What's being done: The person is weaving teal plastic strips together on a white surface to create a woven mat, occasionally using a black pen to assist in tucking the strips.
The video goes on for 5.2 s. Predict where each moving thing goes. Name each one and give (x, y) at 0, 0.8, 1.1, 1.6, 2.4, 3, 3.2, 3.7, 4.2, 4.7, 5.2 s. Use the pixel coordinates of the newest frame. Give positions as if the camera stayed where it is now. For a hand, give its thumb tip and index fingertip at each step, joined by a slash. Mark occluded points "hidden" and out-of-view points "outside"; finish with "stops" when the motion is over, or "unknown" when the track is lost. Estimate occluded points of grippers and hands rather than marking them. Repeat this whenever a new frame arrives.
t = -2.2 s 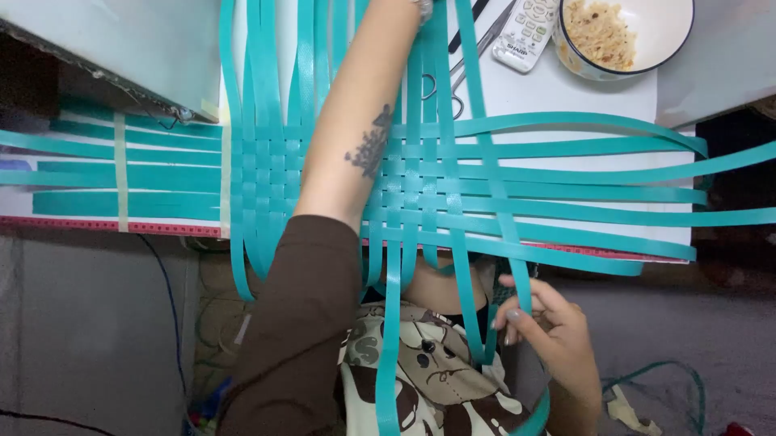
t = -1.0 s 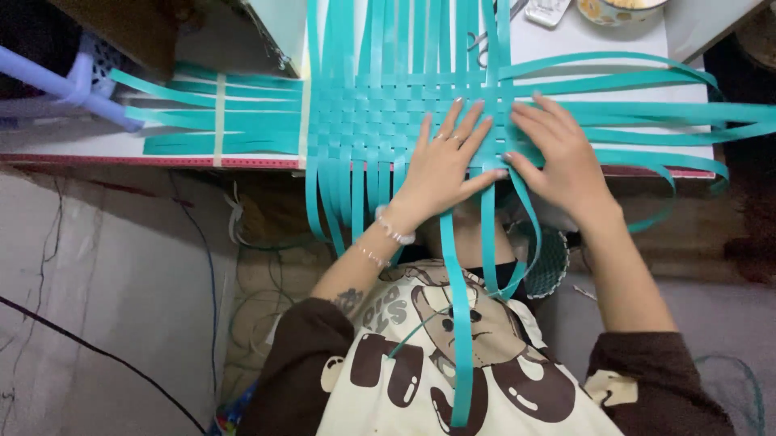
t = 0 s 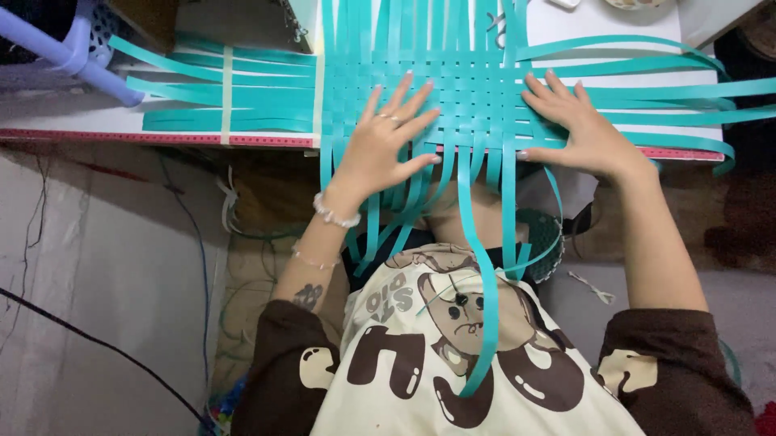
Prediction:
left hand: (441, 159)/(444, 108) (467, 137)/(480, 111) (482, 124)/(475, 82) (502, 100)/(475, 39) (502, 114)/(475, 54) (490, 140)/(481, 59) (489, 133)/(480, 58) (499, 131)/(482, 63) (528, 140)/(528, 60) (532, 132)/(534, 63) (532, 129)/(540, 63)
right hand: (518, 158)/(518, 88) (520, 138)/(518, 98) (521, 136)/(520, 94) (522, 144)/(517, 62) (520, 144)/(512, 55) (528, 142)/(512, 65) (527, 139)/(515, 64) (523, 135)/(511, 66) (543, 140)/(535, 66) (628, 123)/(606, 119) (773, 131)/(740, 129)

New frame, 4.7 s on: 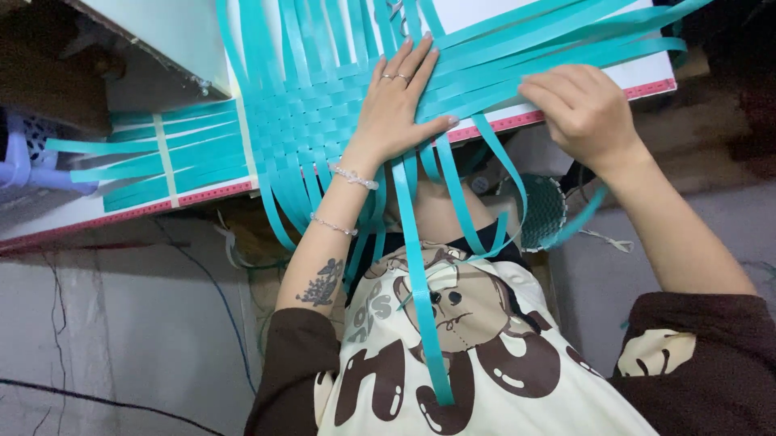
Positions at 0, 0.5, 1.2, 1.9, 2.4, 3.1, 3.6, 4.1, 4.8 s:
right hand: (546, 87)/(524, 87) (712, 50)/(678, 56) (554, 124)/(534, 94) (494, 133)/(477, 96) (580, 117)/(572, 80) (548, 99)/(551, 60) (602, 67)/(618, 37) (553, 79)/(560, 46) (636, 58)/(622, 36)

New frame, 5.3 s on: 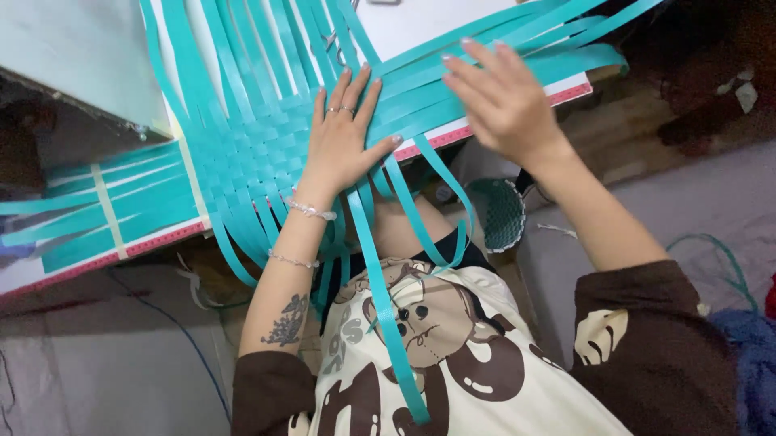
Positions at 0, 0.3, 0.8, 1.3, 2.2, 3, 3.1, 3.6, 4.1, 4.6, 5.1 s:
right hand: (471, 93)/(453, 76) (502, 82)/(495, 53) (537, 54)/(521, 35) (539, 40)/(539, 21) (538, 31)/(538, 2) (535, 26)/(551, 1) (535, 25)/(552, 0) (541, 10)/outside (540, 19)/outside (540, 17)/outside outside

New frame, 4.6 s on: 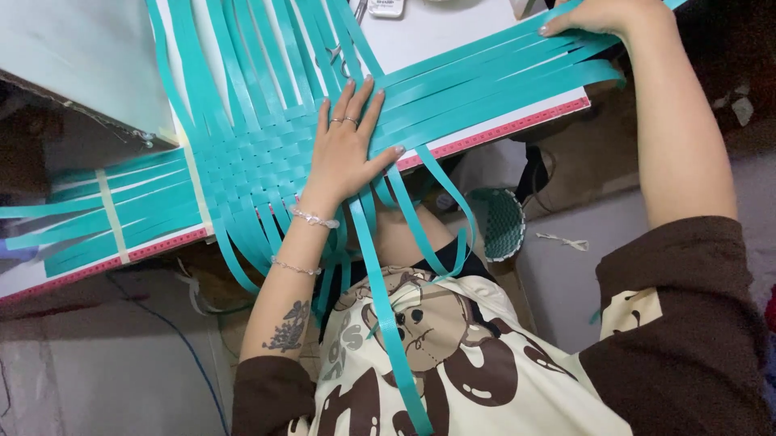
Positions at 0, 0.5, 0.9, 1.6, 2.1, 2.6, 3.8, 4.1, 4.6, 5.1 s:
left hand: (401, 146)/(384, 89) (403, 147)/(385, 89) (403, 145)/(386, 88) (404, 146)/(386, 89) (408, 149)/(381, 88) (380, 249)/(357, 254) (438, 195)/(420, 151) (446, 151)/(407, 81) (434, 153)/(395, 88) (415, 188)/(377, 130)
right hand: (539, 33)/(568, 0) (541, 15)/(553, 3) (521, 41)/(547, 18) unknown

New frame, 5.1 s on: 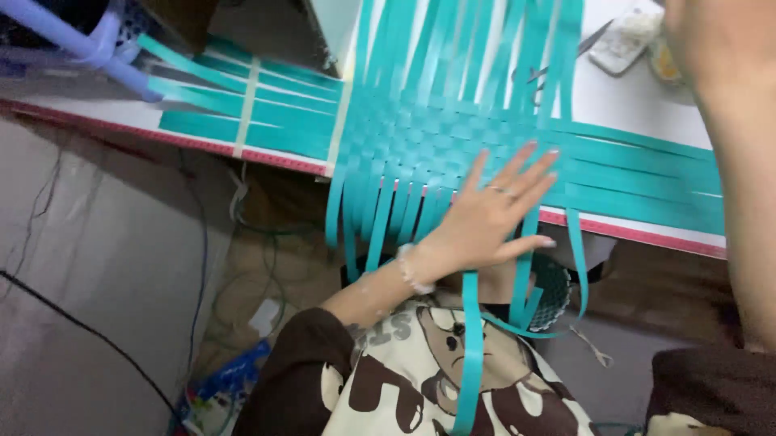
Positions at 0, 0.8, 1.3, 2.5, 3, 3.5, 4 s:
black pen-like tweezers: hidden (470, 112) (461, 115) (443, 114) (450, 108) (447, 104) (442, 95)
left hand: (550, 241)/(555, 170) (379, 171)/(381, 103) (377, 165)/(379, 105) stops

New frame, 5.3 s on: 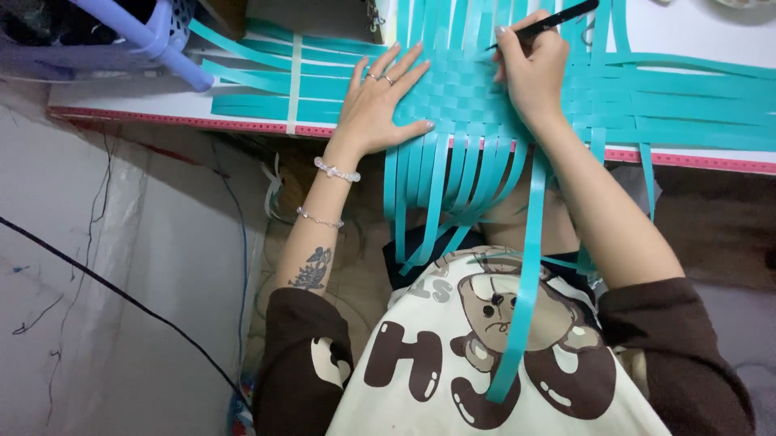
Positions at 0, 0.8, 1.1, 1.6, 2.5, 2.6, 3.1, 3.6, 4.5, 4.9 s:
black pen-like tweezers: (544, 24) (503, 58) (536, 61) (509, 77) (513, 51) (503, 54) (499, 46) (537, 65) (524, 66) (514, 72)
right hand: (503, 26)/(506, 39) (484, 49)/(486, 75) (490, 62)/(495, 81) (476, 79)/(482, 99) (484, 49)/(487, 66) (480, 50)/(482, 67) (487, 28)/(493, 56) (507, 63)/(511, 76) (495, 67)/(499, 88) (490, 68)/(498, 90)

